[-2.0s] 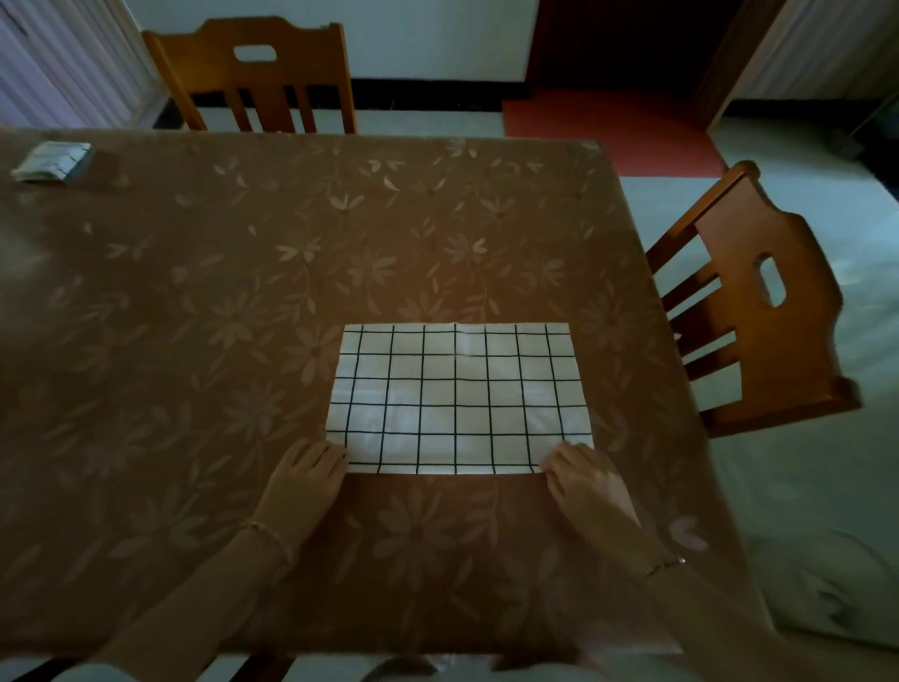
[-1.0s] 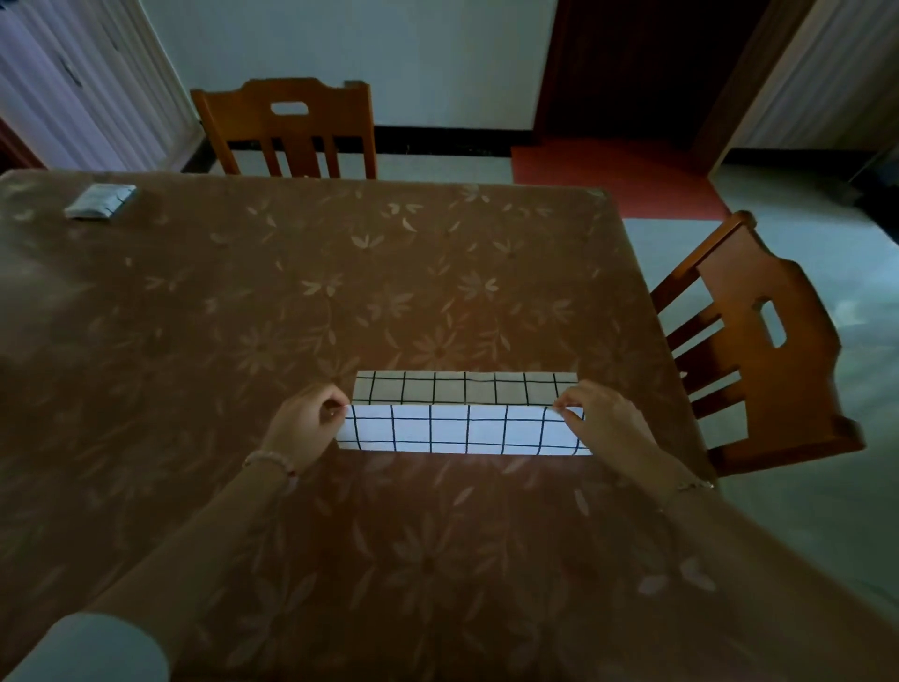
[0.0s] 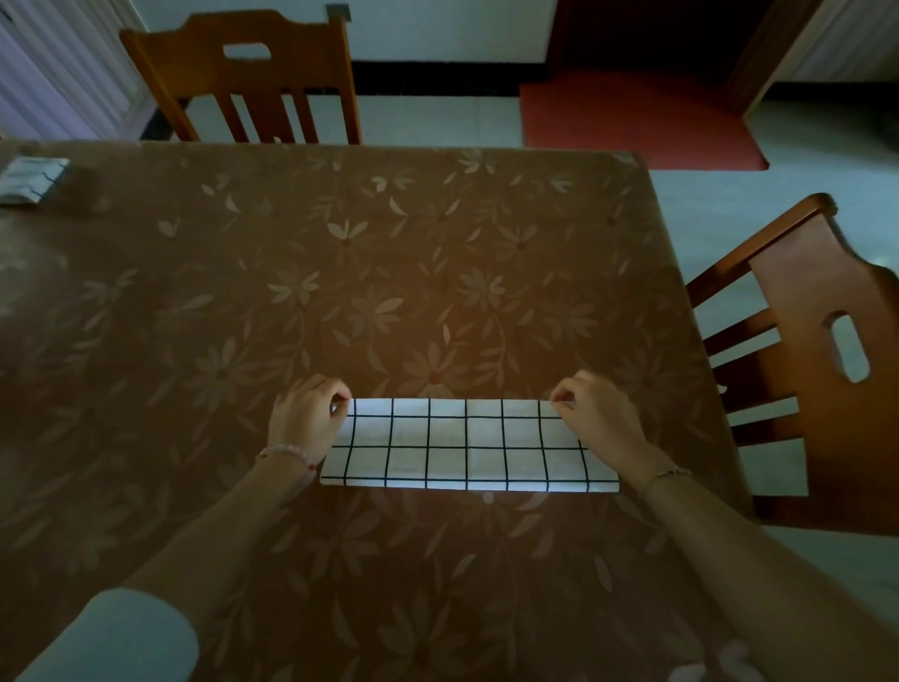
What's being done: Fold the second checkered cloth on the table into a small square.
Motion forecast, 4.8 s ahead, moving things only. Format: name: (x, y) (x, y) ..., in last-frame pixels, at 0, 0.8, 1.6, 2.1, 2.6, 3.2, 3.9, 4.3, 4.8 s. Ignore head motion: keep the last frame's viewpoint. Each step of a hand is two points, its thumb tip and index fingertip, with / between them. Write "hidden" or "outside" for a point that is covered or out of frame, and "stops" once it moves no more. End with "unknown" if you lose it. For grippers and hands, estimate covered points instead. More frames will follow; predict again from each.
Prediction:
white checkered cloth: (466, 444) (467, 445) (468, 448) (468, 449) (467, 446) (460, 456) (465, 460) (465, 456) (461, 462)
left hand: (341, 401)/(347, 402) (468, 503)/(462, 455) (406, 508)/(408, 468) (361, 525)/(352, 473) (460, 527)/(461, 512) (417, 472)/(416, 459) (446, 560)/(468, 542) (453, 554)/(464, 545) (459, 564)/(462, 553)
right hand: (554, 398)/(551, 398) (494, 512)/(487, 471) (539, 522)/(542, 488) (597, 517)/(589, 483) (563, 418)/(545, 387) (557, 498)/(542, 479) (567, 531)/(531, 516) (565, 535)/(529, 508) (516, 620)/(509, 554)

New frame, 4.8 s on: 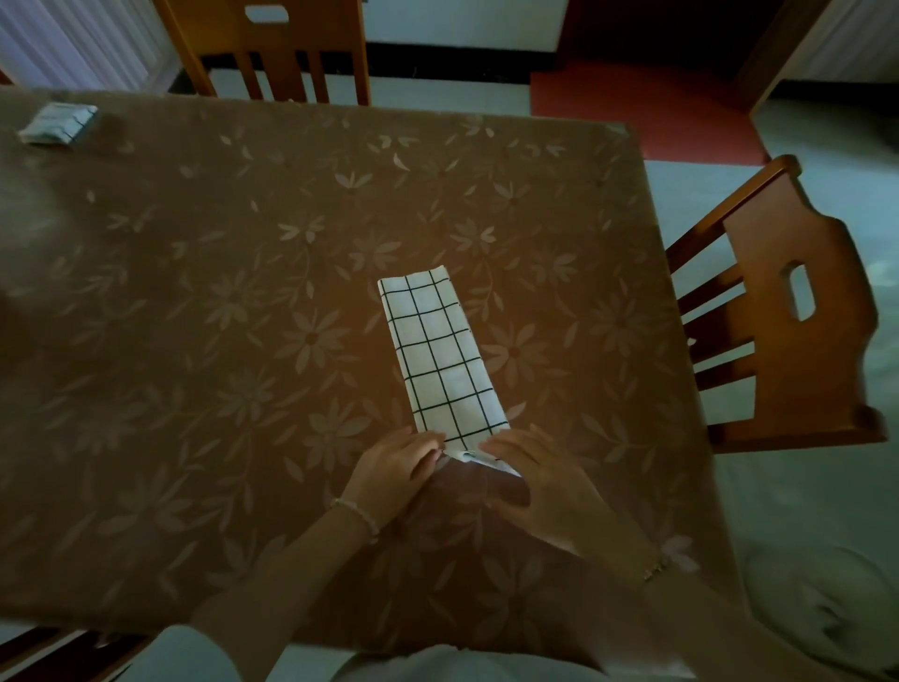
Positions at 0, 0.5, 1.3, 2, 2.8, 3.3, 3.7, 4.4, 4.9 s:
white checkered cloth: (442, 368) (455, 388) (434, 345) (428, 348) (413, 339) stops
left hand: (436, 451)/(440, 450) (421, 464)/(435, 416) (375, 394)/(399, 372) (341, 358)/(354, 344) (371, 381)/(381, 343) (376, 398)/(393, 383) (410, 423)/(428, 400) (433, 365)/(412, 328) (436, 382)/(408, 335)
right hand: (483, 501)/(480, 446) (522, 496)/(517, 495) (420, 294)/(420, 290) (388, 293)/(387, 294) (432, 326)/(411, 310) (457, 339)/(427, 327) (460, 337)/(427, 329) (450, 347)/(430, 326) (452, 356)/(443, 329)

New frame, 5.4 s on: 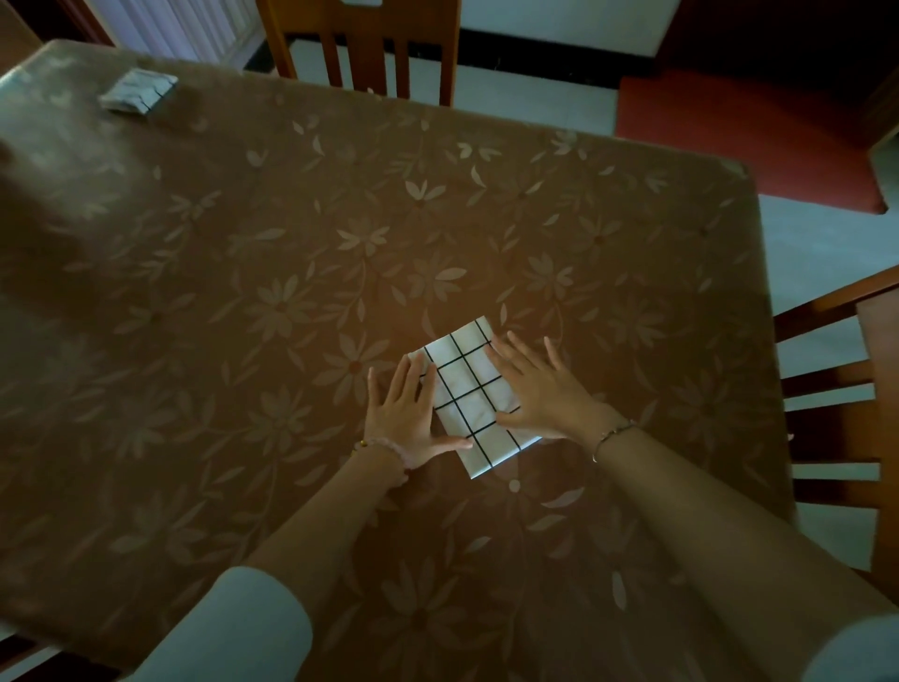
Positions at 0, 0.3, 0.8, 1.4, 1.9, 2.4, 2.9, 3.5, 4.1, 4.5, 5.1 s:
white checkered cloth: (475, 395) (476, 395) (479, 392) (486, 398) (476, 526) (476, 538) (477, 512) (479, 530) (482, 503) (486, 492) (497, 476)
left hand: (477, 442)/(431, 358) (483, 436)/(455, 366) (473, 491)/(475, 455) (460, 490)/(468, 467) (436, 619)/(446, 594) (428, 647)/(426, 542) (436, 566)/(427, 519) (418, 565)/(424, 551) (425, 519)/(422, 515) (431, 478)/(431, 479) (448, 457)/(441, 458)
right hand: (491, 409)/(489, 340) (516, 392)/(524, 340) (537, 464)/(523, 425) (542, 493)/(532, 452) (521, 619)/(503, 584) (526, 629)/(503, 596) (523, 561)/(515, 542) (515, 618)/(502, 585) (521, 531)/(531, 527) (527, 495)/(532, 505) (538, 480)/(552, 495)

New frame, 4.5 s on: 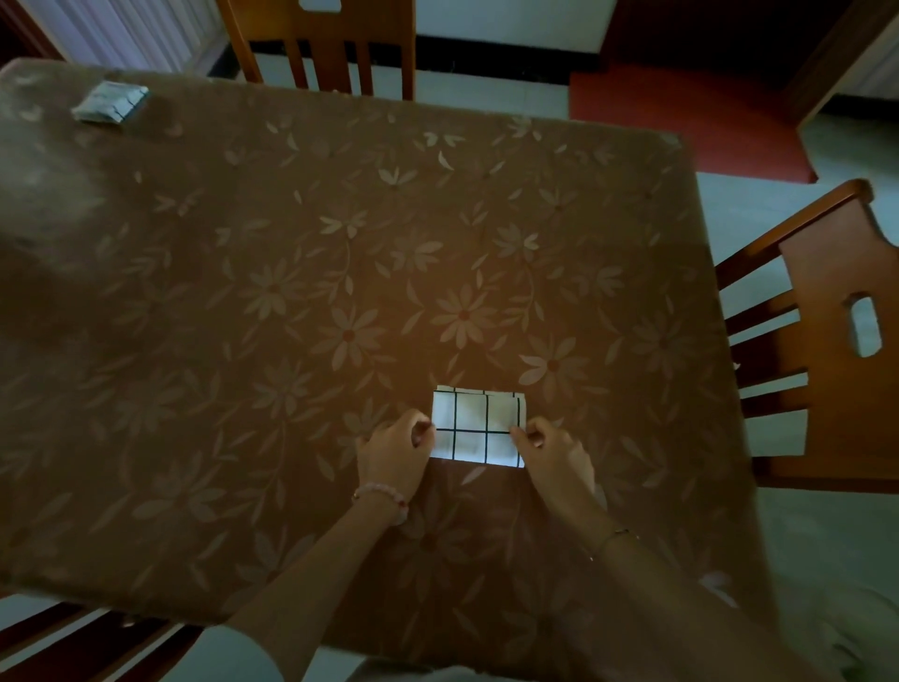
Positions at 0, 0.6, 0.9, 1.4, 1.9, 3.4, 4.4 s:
white checkered cloth: (478, 427) (486, 413) (486, 413) (485, 412) (486, 412) (504, 466) (623, 335)
left hand: (428, 419)/(428, 422) (442, 401)/(435, 404) (469, 424)/(477, 398) (474, 426)/(479, 385) (456, 369)/(448, 336) (456, 450)/(453, 431) (565, 330)/(588, 321)
right hand: (514, 425)/(520, 437) (523, 413)/(536, 425) (523, 414)/(536, 415) (491, 425)/(498, 391) (522, 390)/(529, 357) (541, 505)/(544, 484) (655, 359)/(658, 347)

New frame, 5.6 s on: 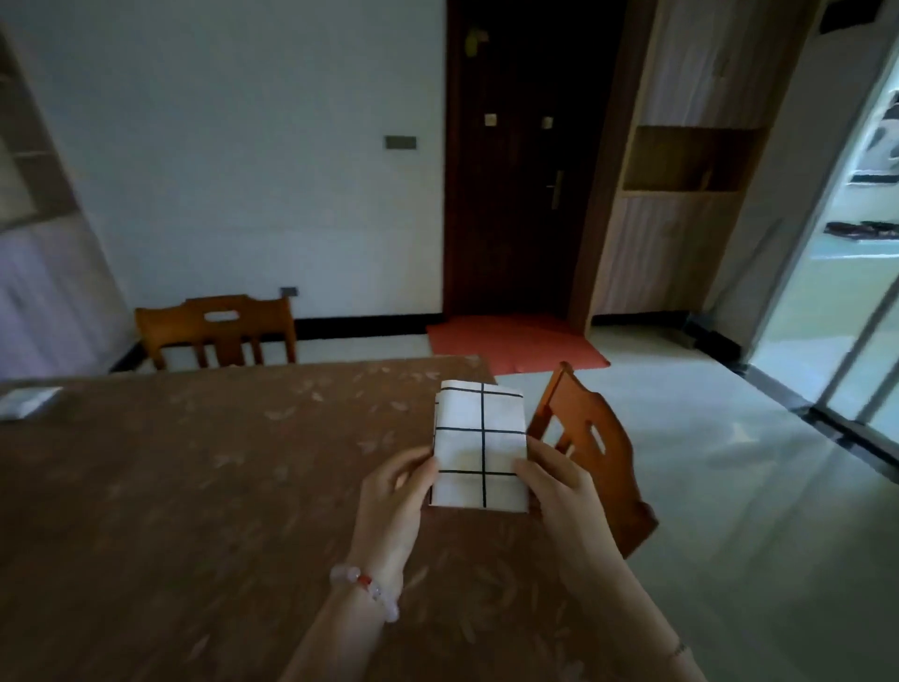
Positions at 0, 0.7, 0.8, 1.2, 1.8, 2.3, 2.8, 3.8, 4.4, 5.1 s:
white checkered cloth: (480, 444) (382, 511) (376, 511) (375, 492) (404, 462) (449, 431) (453, 401) (578, 332) (605, 288) (476, 259)
left hand: (439, 453)/(445, 445) (333, 538)/(338, 523) (328, 540)/(335, 525) (337, 520)/(343, 505) (377, 491)/(386, 478) (431, 456)/(438, 445) (441, 420)/(446, 411) (565, 345)/(567, 342) (595, 296)/(600, 291) (464, 289)/(468, 286)
right hand: (516, 448)/(509, 434) (424, 506)/(412, 501) (416, 508)/(399, 497) (407, 484)/(393, 469) (432, 455)/(420, 444) (471, 425)/(460, 414) (469, 395)/(459, 390) (595, 332)/(588, 324) (617, 290)/(611, 284) (485, 257)/(479, 255)

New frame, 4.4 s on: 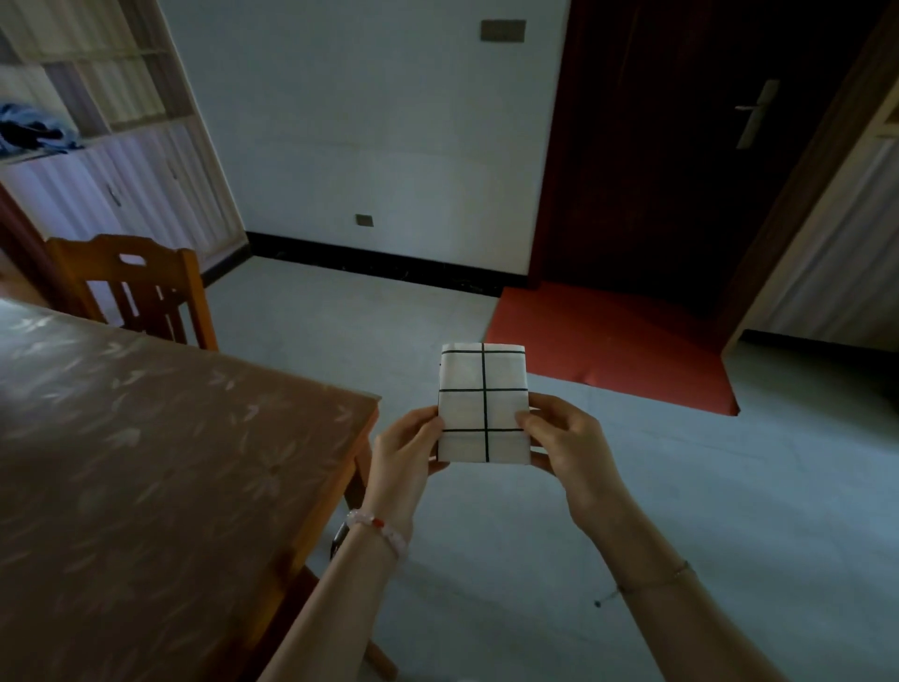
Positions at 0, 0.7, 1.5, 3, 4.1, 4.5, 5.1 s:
white checkered cloth: (483, 402) (399, 242) (311, 191) outside outside outside outside
left hand: (441, 418)/(451, 412) (339, 297)/(349, 293) (282, 232)/(291, 227) outside outside outside outside
right hand: (520, 413)/(512, 395) (419, 243)/(411, 237) (323, 193)/(315, 190) (4, 201)/outside outside outside outside

